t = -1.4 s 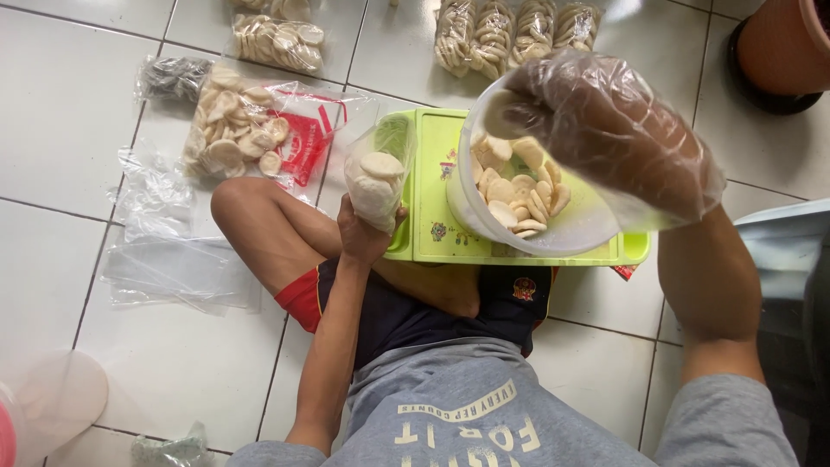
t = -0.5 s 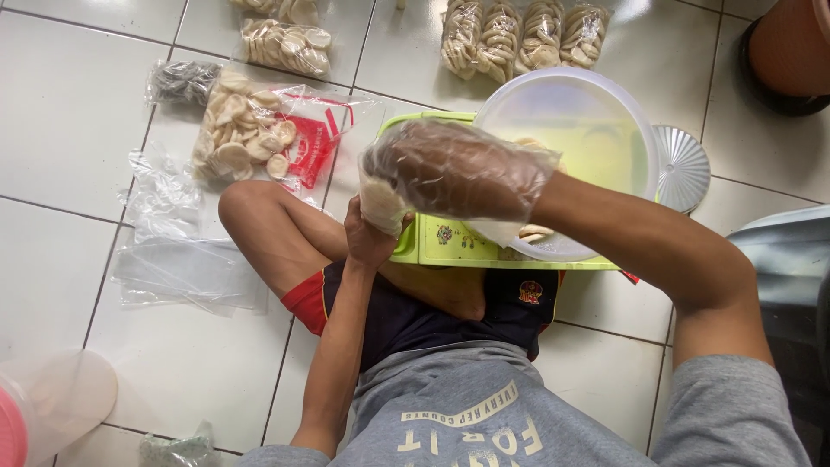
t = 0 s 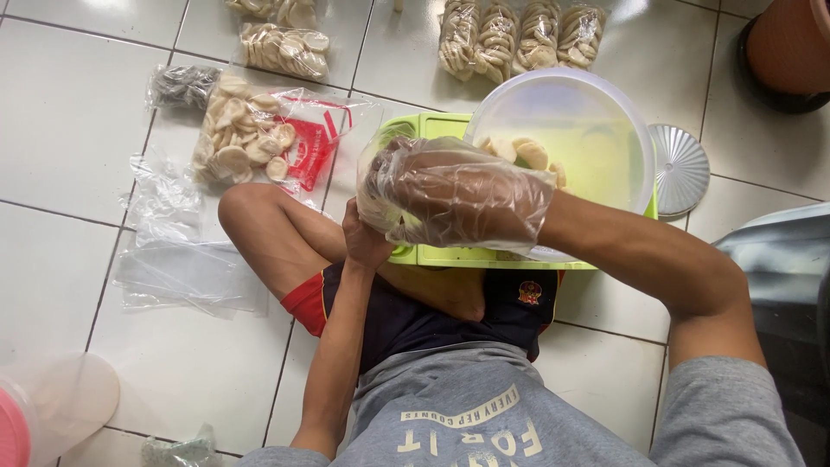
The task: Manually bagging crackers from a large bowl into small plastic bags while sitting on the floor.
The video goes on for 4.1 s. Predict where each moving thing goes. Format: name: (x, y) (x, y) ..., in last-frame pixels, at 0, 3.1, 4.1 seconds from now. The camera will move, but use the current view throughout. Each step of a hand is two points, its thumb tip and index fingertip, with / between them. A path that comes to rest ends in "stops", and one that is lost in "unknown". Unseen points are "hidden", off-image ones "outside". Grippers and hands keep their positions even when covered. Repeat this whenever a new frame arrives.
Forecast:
right hand: (396, 219)/(386, 185) (457, 134)/(429, 125) (406, 146)/(428, 150)

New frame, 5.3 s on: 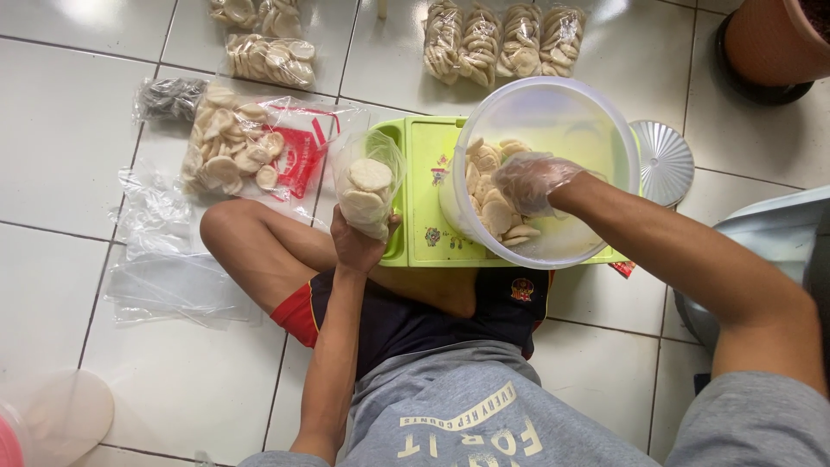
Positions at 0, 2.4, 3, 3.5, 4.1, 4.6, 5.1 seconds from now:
small clear bag of crackers: (367, 192) (367, 204) (370, 189) (365, 188) (369, 189) (364, 208) (362, 211)
left hand: (357, 195)/(366, 188) (346, 195)/(368, 181) (370, 198)/(374, 183) (339, 191)/(362, 179) stops
right hand: (523, 189)/(521, 198) (402, 184)/(387, 181) (518, 124)/(537, 126) (494, 138)/(512, 141) (421, 163)/(430, 141) (409, 187)/(368, 173) (405, 209)/(369, 192)

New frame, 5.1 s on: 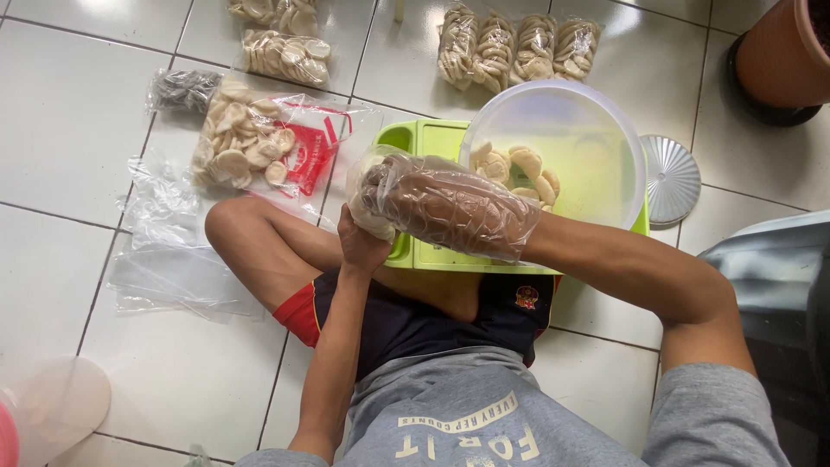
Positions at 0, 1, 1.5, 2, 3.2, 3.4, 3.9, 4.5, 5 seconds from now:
small clear bag of crackers: (368, 210) (411, 277) (434, 274) (426, 286) (454, 260) (454, 257) (454, 271) stops
left hand: (349, 195)/(370, 187) (356, 280)/(405, 196) (397, 249)/(419, 252) (367, 268)/(406, 255) (439, 239)/(454, 227) (437, 236)/(452, 221) (436, 244)/(461, 214) (433, 263)/(459, 238) (425, 252)/(449, 230)
right hand: (413, 209)/(378, 191) (462, 212)/(439, 187) (469, 298)/(464, 280) (449, 278)/(450, 277) (482, 272)/(481, 254) (488, 269)/(489, 257) (471, 303)/(479, 305) (502, 257)/(509, 263) (484, 274)/(489, 266)

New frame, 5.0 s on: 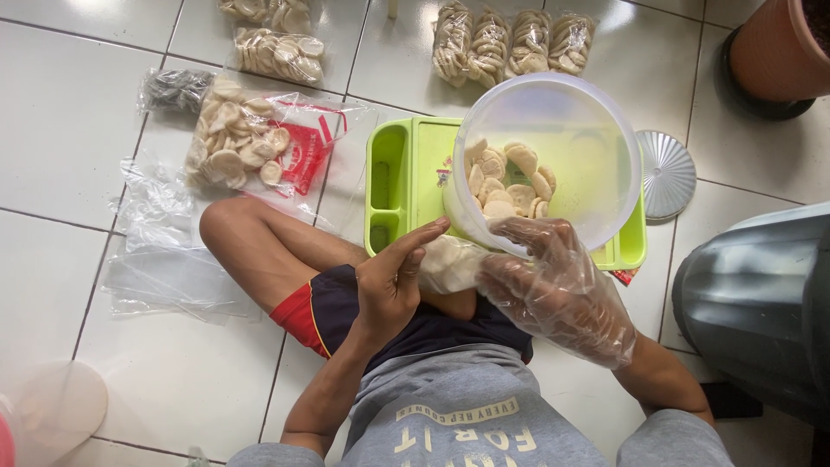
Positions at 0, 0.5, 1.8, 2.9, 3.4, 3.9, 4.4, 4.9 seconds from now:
small clear bag of crackers: (451, 266) (445, 281) (445, 276) (455, 308) (456, 315) (458, 315) (452, 322) (450, 347)
left hand: (419, 249)/(443, 227) (428, 260)/(453, 242) (404, 288)/(421, 255) (435, 280)/(445, 268) (418, 287)/(443, 282) (431, 300)/(444, 294) stops
right hand: (479, 271)/(484, 264) (470, 291)/(493, 278) (468, 273)/(475, 274) (460, 300)/(466, 259) (486, 285)/(474, 300) (494, 293)/(477, 292) (468, 306)/(467, 297) (483, 302)/(470, 299)

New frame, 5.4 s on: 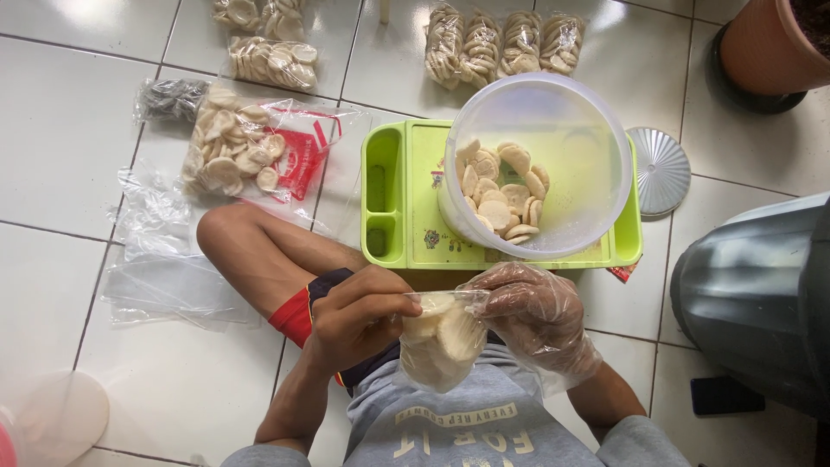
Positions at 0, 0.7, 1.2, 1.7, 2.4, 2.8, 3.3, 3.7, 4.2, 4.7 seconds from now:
small clear bag of crackers: (442, 337) (446, 294) (437, 294) (445, 311) (451, 333) (438, 318) (426, 208) (385, 196) (368, 217) (373, 209)
left hand: (406, 302)/(419, 310) (403, 292)/(417, 293) (441, 304)/(438, 271) (447, 315)/(435, 307) (455, 326)/(443, 325) (440, 305)/(440, 299) (427, 167)/(434, 157) (376, 164)/(357, 159) (344, 192)/(332, 181) (341, 209)/(343, 207)
right hand: (478, 309)/(478, 313) (484, 292)/(481, 284) (460, 302)/(459, 296) (461, 312)/(458, 304) (471, 320)/(464, 316) (459, 306)/(452, 285) (453, 166)/(441, 193) (384, 142)/(382, 159) (368, 168)/(353, 169) (358, 151)/(341, 172)

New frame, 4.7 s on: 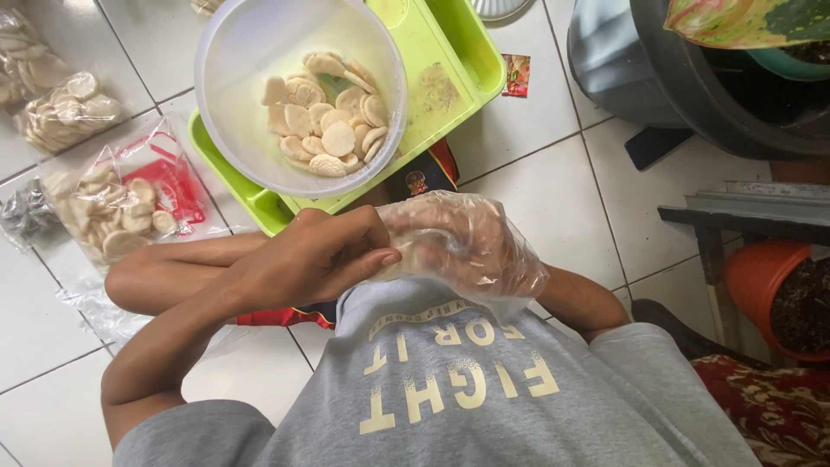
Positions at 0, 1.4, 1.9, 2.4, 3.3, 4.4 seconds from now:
small clear bag of crackers: (418, 253) (437, 166) (522, 15) outside stops
left hand: (387, 261)/(388, 256) (371, 233)/(355, 228) (224, 214)/(222, 195) (142, 233)/(123, 218) (206, 242)/(193, 237) (195, 244)/(192, 240)
right hand: (425, 232)/(396, 237) (539, 201)/(505, 167) outside/(580, 8) (620, 76)/(618, 90) (618, 155)/(614, 150) (630, 165)/(626, 159)

